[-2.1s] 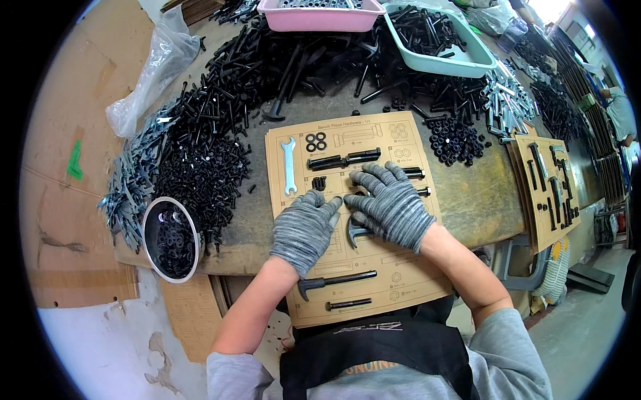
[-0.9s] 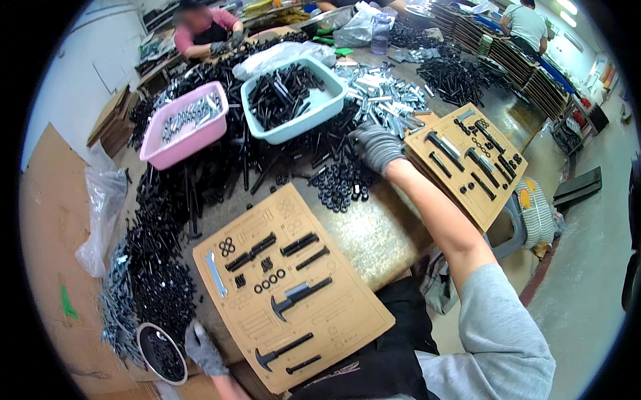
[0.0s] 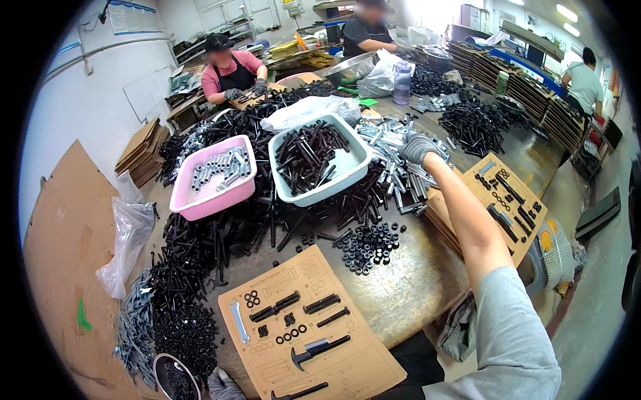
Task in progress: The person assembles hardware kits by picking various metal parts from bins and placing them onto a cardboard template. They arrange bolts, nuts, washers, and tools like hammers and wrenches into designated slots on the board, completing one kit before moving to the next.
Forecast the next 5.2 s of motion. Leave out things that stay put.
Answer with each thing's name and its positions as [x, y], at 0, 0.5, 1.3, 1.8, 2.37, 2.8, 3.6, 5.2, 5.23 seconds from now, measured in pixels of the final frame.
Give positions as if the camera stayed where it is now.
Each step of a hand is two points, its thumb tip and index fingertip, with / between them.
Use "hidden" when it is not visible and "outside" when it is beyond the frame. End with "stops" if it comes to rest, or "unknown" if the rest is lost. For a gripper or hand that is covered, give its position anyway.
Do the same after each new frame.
long silver metal sleeve: [405, 142] hidden hidden [291, 387] stops
long black hex bolt: hidden hidden [337, 370] [331, 374] [331, 374] [344, 365] [350, 361] stops
left hand: [221, 371]/[217, 369] [224, 373]/[223, 372] [221, 362]/[220, 358] [227, 362]/[224, 358] [226, 362]/[224, 358] [223, 361]/[222, 358] [232, 362]/[229, 357] [391, 302]/[384, 279] [392, 304]/[386, 280]
right hand: [404, 148]/[407, 142] [327, 162]/[327, 161] [363, 359]/[362, 351] [304, 388]/[287, 381] [315, 382]/[299, 377] [369, 356]/[364, 347] [379, 336]/[374, 325] [405, 300]/[397, 286] [407, 301]/[399, 288]

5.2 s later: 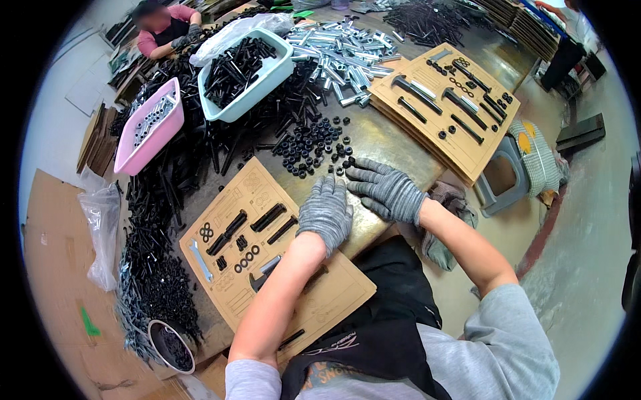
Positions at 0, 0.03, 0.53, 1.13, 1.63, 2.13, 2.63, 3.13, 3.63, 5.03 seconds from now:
small bunch of black nuts: hidden hidden hidden [353, 175] [315, 177] [278, 179] [246, 181] [244, 183] stops
small bunch of black nuts: hidden hidden [365, 170] [361, 172] [364, 169] [363, 170] [262, 170] [263, 174] [257, 181] [252, 181]
left hand: [349, 205]/[338, 180] [351, 207]/[340, 181] [346, 176]/[337, 164] [360, 179]/[350, 170] [359, 194]/[346, 170] [329, 183]/[323, 177] [253, 181]/[247, 173] [257, 189]/[246, 174] [261, 189]/[247, 179] [202, 311]/[199, 307]
right hand: [365, 201]/[352, 185] [368, 202]/[355, 187] [369, 178]/[370, 165] [362, 171]/[365, 167] [367, 177]/[364, 164] [364, 173]/[365, 166] [265, 173]/[270, 165] [274, 173]/[269, 167] [264, 180]/[260, 172] [361, 158]/[365, 153]

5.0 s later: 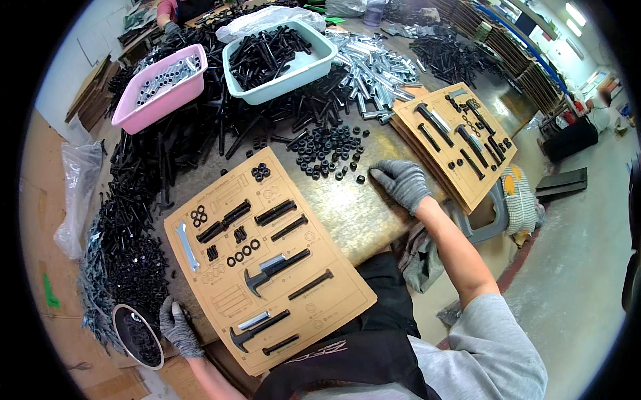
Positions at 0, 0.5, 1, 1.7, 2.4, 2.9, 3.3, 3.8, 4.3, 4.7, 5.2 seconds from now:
pair of black nuts: [373, 174] [368, 168] [275, 187] [270, 193] stops
black hex nut: hidden hidden hidden [325, 172] [307, 236] stops
right hand: [373, 171]/[376, 167] [373, 171]/[373, 160] [282, 189]/[279, 179] [332, 172]/[332, 162] [319, 228]/[311, 223] [273, 194]/[268, 185] [343, 172]/[338, 166] [341, 205]/[343, 200] [375, 180]/[371, 170] [359, 197]/[358, 186] [349, 189]/[354, 184]

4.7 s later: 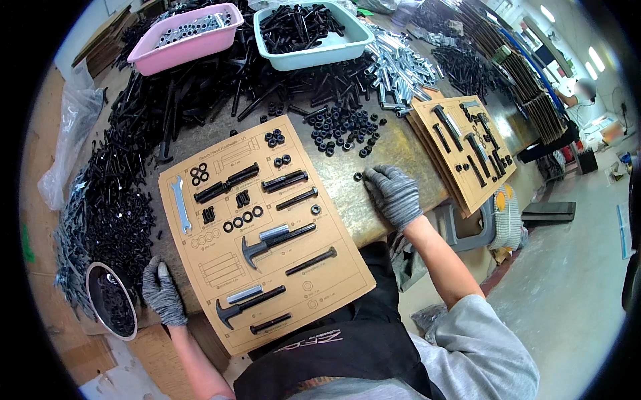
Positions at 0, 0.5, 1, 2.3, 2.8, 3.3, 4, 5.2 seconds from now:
pair of large black nuts: [362, 176] [357, 169] [330, 253] [305, 300] stops
pair of black lock nuts: hidden hidden hidden [365, 155] [348, 158] [201, 245] [191, 250] [191, 250]
pair of black lock nuts: hidden hidden hidden hidden hidden hidden [364, 139] [205, 241]
left hand: [160, 265]/[156, 258] [161, 263]/[158, 256] [163, 262]/[160, 254] [162, 263]/[158, 256] [166, 262]/[161, 255] [162, 267]/[158, 260] [167, 262]/[162, 255] [192, 261]/[183, 244]
right hand: [368, 181]/[368, 171] [360, 172]/[364, 168] [339, 255]/[336, 245] [372, 156]/[369, 151] [352, 158]/[351, 151] [222, 235]/[221, 230] [363, 143]/[368, 139] [235, 183]/[235, 176]

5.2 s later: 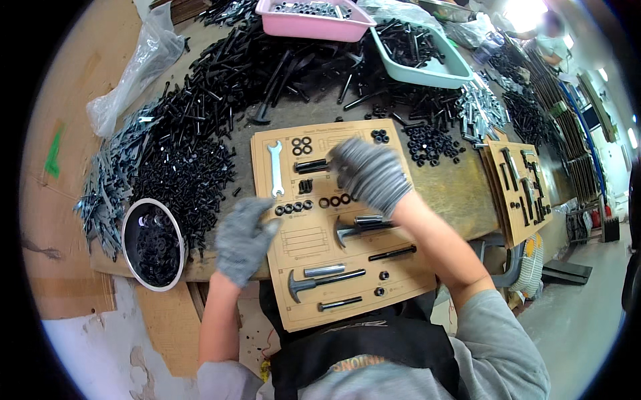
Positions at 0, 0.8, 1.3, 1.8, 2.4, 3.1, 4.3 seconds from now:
cardboard template with hardware parts: [340, 225] [346, 215] [343, 217] [338, 225] [417, 201] [525, 186] [529, 191]
left hand: [274, 224]/[269, 205] [283, 322]/[278, 314] [274, 319]/[271, 313] [265, 320]/[258, 303] [306, 266]/[302, 246] [494, 134]/[485, 132] [479, 135]/[475, 131]
right hand: [345, 163]/[344, 157] [390, 120]/[390, 114] [394, 132]/[393, 127] [397, 158]/[391, 144] [482, 165]/[477, 156] [557, 209]/[558, 207] [550, 224]/[548, 222]

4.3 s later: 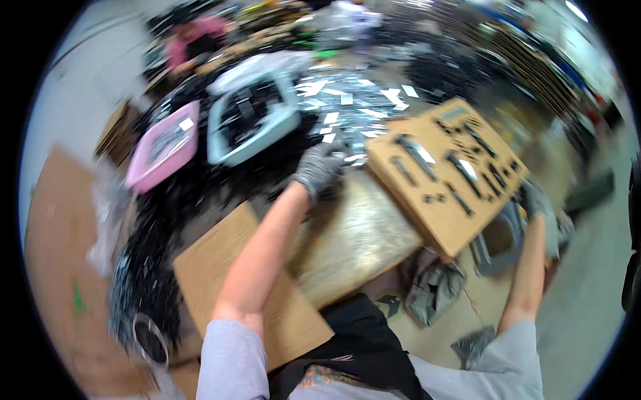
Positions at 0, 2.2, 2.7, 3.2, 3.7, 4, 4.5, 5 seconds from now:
short black bolts: hidden hidden hidden hidden [300, 171] [224, 259] [234, 256] [216, 261]
left hand: [342, 156]/[343, 151] [206, 293]/[206, 290] [195, 294]/[200, 299] [193, 295]/[198, 300] [192, 293]/[197, 296] [192, 292]/[197, 295] [230, 261]/[227, 248] [214, 264]/[209, 257]
right hand: [523, 178]/[520, 176] [160, 260]/[151, 249] [276, 170]/[280, 156] [307, 173]/[313, 154] [293, 177]/[294, 172] [229, 267]/[228, 258] [239, 260]/[240, 251] [254, 266]/[253, 257]

